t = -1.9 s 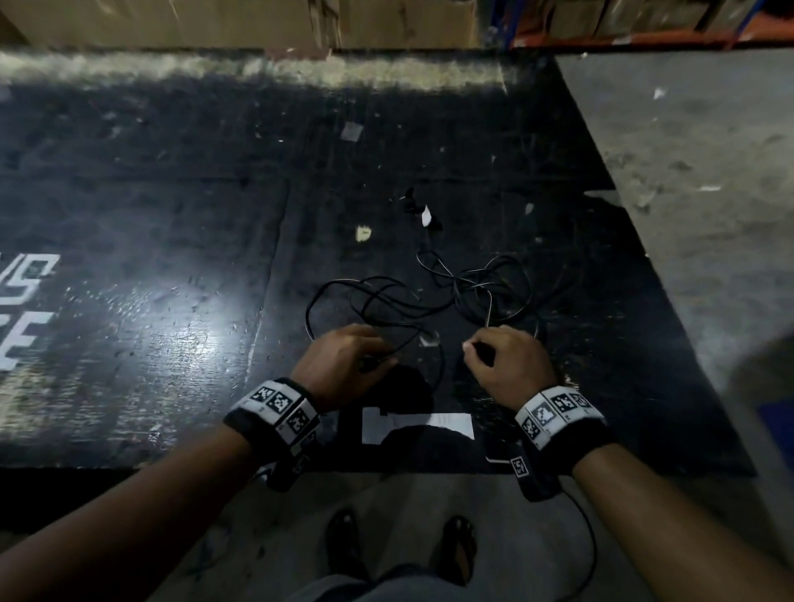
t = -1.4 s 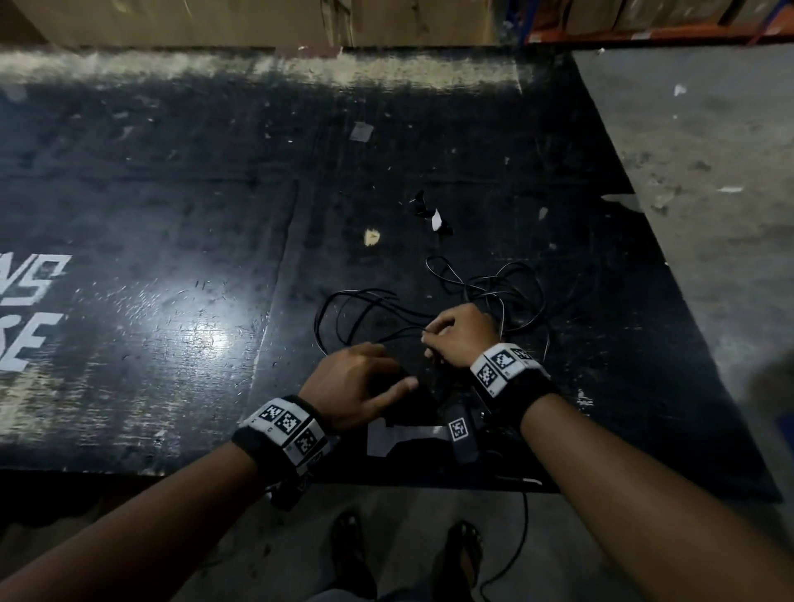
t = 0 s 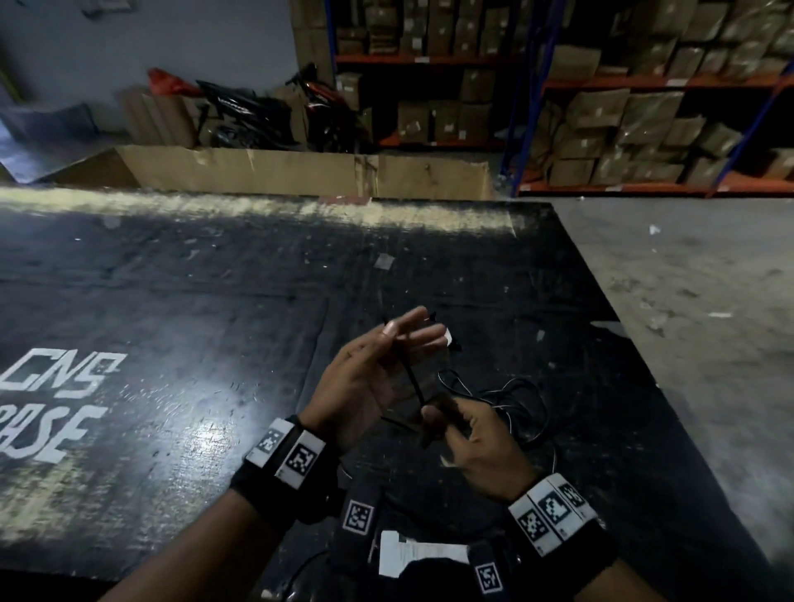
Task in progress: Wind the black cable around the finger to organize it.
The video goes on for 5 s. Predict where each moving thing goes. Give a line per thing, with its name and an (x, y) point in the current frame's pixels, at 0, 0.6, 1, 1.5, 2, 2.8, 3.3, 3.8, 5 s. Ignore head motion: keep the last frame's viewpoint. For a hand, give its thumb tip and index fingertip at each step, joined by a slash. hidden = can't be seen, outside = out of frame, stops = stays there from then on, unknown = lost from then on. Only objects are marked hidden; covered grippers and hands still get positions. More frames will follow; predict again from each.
black cable: (465, 400) (432, 396) (434, 411) (441, 398) (395, 339) (423, 388) (396, 337) (400, 325) (394, 342)
left hand: (391, 329)/(423, 317) (281, 242)/(312, 211) (350, 269)/(391, 250) (417, 356)/(447, 346) (349, 257)/(379, 238) (428, 363)/(466, 360) (383, 294)/(411, 277) (376, 273)/(420, 256) (379, 300)/(404, 288)
right hand: (426, 407)/(421, 432) (492, 383)/(476, 403) (465, 368)/(459, 380) (432, 316)/(435, 312) (437, 381)/(421, 372) (445, 315)/(451, 329) (435, 367)/(413, 356) (461, 381)/(460, 405) (438, 404)/(421, 412)

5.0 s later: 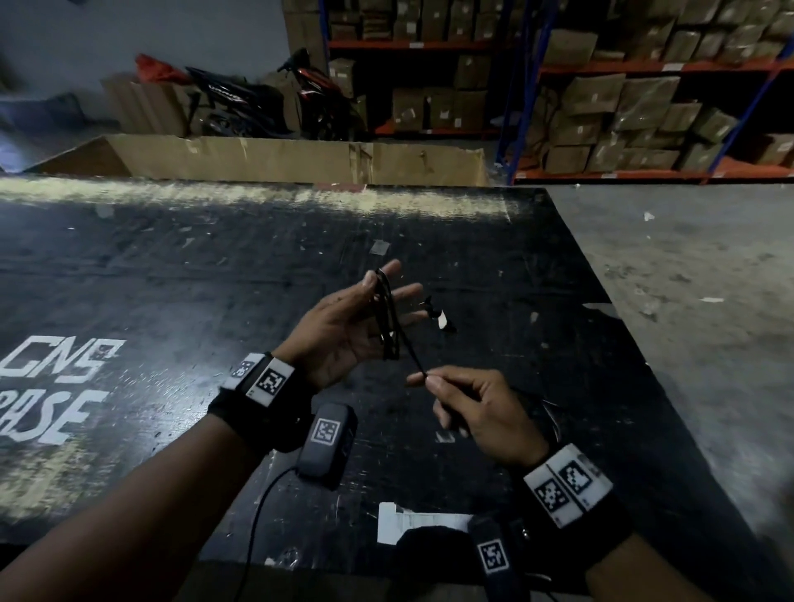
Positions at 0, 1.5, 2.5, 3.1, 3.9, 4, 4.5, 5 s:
black cable: (388, 318) (402, 352) (390, 300) (406, 376) (380, 327) (370, 308) (406, 378) (397, 387)
left hand: (373, 278)/(399, 267) (417, 330)/(428, 353) (368, 262)/(409, 244) (402, 346)/(433, 340) (363, 290)/(388, 278) (349, 269)/(375, 255) (409, 347)/(446, 345) (412, 357)/(422, 375)
right hand: (432, 379)/(415, 387) (429, 330)/(417, 332) (448, 387)/(433, 390) (428, 314)/(437, 330) (412, 348)/(391, 345) (411, 370)/(391, 366) (435, 363)/(444, 375) (415, 345)/(413, 349)

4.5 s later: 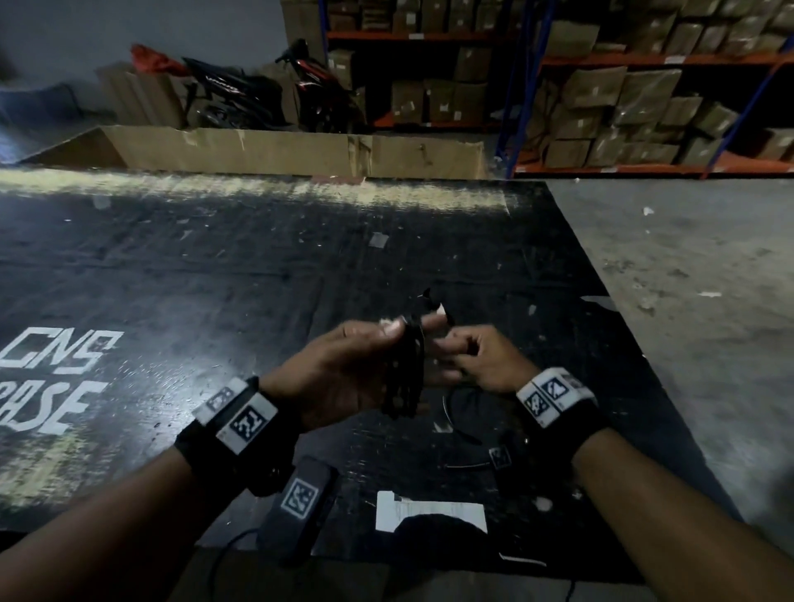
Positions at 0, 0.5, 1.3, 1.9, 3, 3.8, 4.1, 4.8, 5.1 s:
black cable: (404, 367) (396, 376) (367, 292) (401, 396) (409, 376) (374, 302) (378, 308) (397, 368) (384, 329)
left hand: (407, 335)/(444, 333) (410, 346)/(421, 364) (341, 255)/(381, 236) (406, 360)/(434, 363) (410, 342)/(454, 336) (350, 266)/(381, 250) (355, 264)/(400, 246) (393, 334)/(415, 359) (360, 297)/(383, 282)
right hand: (434, 353)/(442, 365) (413, 335)/(412, 339) (419, 388)/(407, 401) (412, 321)/(428, 328) (442, 335)/(446, 339) (430, 376)/(416, 373) (447, 376)/(432, 368) (417, 329)/(405, 329) (417, 349)/(406, 336)

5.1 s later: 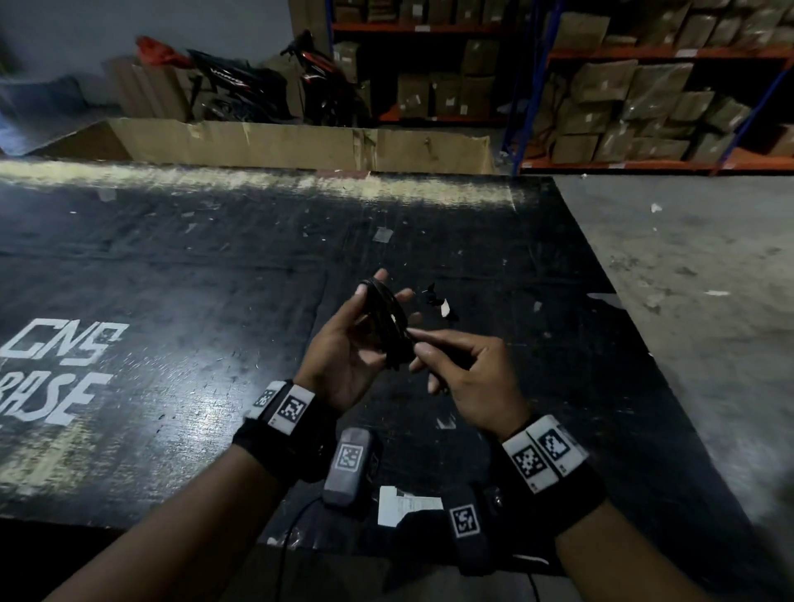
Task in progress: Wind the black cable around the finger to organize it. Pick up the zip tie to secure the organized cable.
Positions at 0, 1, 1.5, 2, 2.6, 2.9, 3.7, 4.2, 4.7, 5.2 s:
black cable: (388, 324) (402, 333) (408, 340) (435, 368) (426, 390) (425, 372) (412, 366) (410, 369) (407, 365) (385, 348)
left hand: (365, 292)/(387, 276) (358, 304)/(382, 295) (384, 320)/(399, 315) (424, 346)/(414, 324) (433, 356)/(428, 383) (429, 342)/(439, 347) (405, 329)/(427, 329) (418, 337)/(412, 364) (401, 337)/(409, 342) (379, 329)/(384, 323)
right hand: (422, 344)/(411, 331) (426, 364)/(418, 326) (451, 353)/(435, 323) (459, 355)/(451, 331) (452, 371)/(457, 363) (446, 352)/(452, 351) (431, 348)/(438, 345) (438, 346)/(433, 343) (453, 319)/(448, 321) (438, 307)/(445, 309)

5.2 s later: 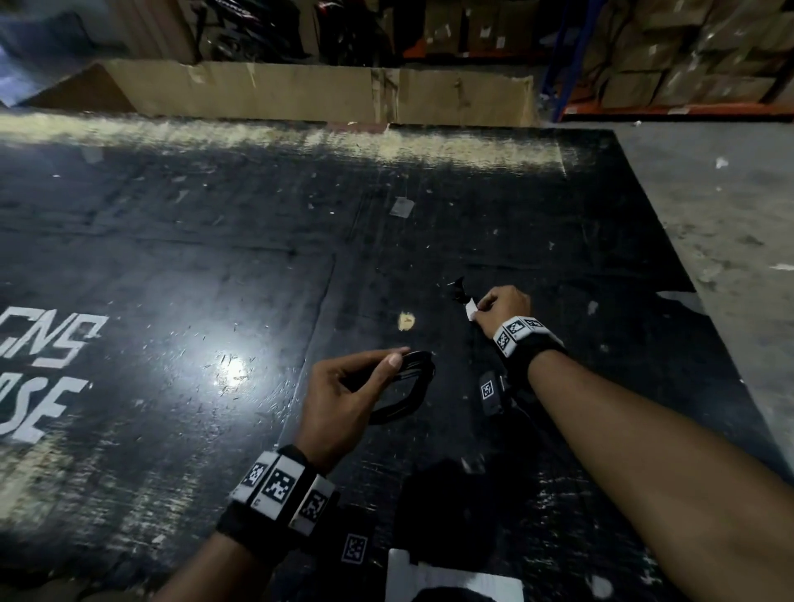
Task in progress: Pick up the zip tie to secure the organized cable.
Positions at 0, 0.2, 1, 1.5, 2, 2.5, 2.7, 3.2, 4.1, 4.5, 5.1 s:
black cable: (399, 386) (395, 392) (362, 406) (366, 377) (393, 366) (421, 405) (418, 408) (435, 424) (439, 462) (438, 464) (448, 466)
plain black cable tie: (457, 289) (457, 289) (457, 283) (460, 283) (428, 407) (455, 372) (448, 370) (452, 371) (461, 413) (466, 413) (480, 415)
black cable tie with white label: (471, 309) (481, 314) (473, 343) stops
left hand: (391, 362)/(398, 350) (386, 366)/(394, 354) (354, 381)/(364, 372) (358, 357)/(365, 346) (376, 344)/(383, 329) (432, 383)/(436, 357) (442, 396)/(426, 358) (430, 393)/(435, 367) (446, 422)/(456, 404) (459, 436)/(465, 413) (467, 417)/(467, 433)
right hand: (468, 309)/(476, 312) (482, 321)/(486, 320) (446, 293)/(460, 286) (470, 282)/(471, 273) (435, 402)/(437, 392) (451, 399)/(456, 393) (458, 404)/(463, 382) (463, 407)/(477, 408) (491, 431)/(488, 427) (486, 435)/(486, 419) (492, 426)/(489, 408)

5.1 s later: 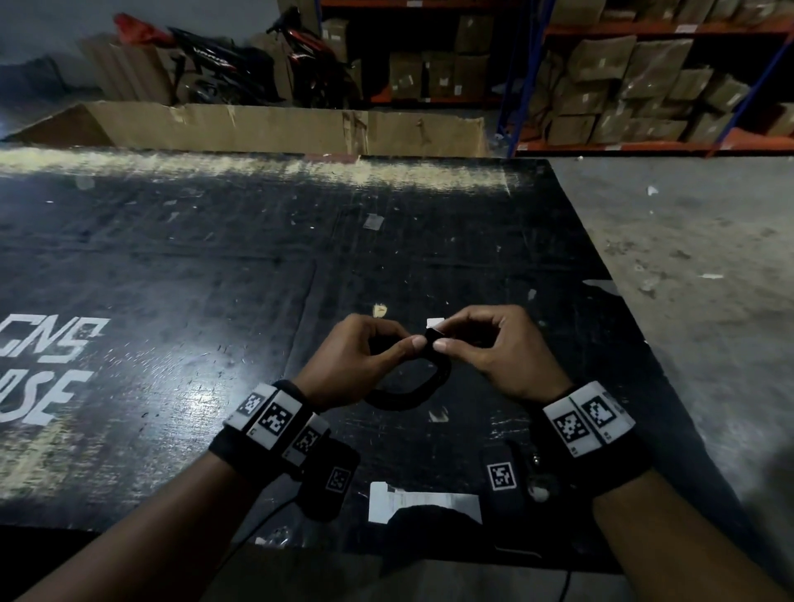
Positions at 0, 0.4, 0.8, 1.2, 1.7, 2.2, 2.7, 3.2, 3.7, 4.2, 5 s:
black cable: (409, 376) (417, 380) (420, 363) (422, 321) (427, 348) (435, 354) (429, 380) (416, 375) (376, 377) (380, 345) (408, 355)
plain black cable tie: (431, 339) (439, 342) (423, 306) (377, 294) (381, 363) (427, 399) (437, 417) (416, 415) (373, 411) (390, 377) (412, 397)
black cable tie with white label: (435, 323) (435, 323) (435, 323) (435, 323) (435, 323) (435, 323) (435, 323) (435, 323) (433, 320) (413, 312) (421, 345)
left hand: (421, 337)/(423, 354) (429, 341)/(431, 362) (411, 314)/(414, 342) (386, 306)/(406, 338) (374, 323)/(371, 295) (423, 327)/(421, 347) (425, 327)/(430, 357) (407, 340)/(409, 352) (371, 350)/(371, 361) (391, 320)/(379, 322) (414, 349)/(405, 330)
right hand: (439, 344)/(436, 333) (444, 346)/(447, 346) (444, 335)/(440, 321) (444, 342)/(441, 345) (453, 339)/(453, 338) (449, 340)/(459, 318) (449, 361)/(444, 341) (438, 340)/(435, 335) (435, 326)/(433, 315) (416, 322)/(425, 321) (423, 350)/(429, 353)

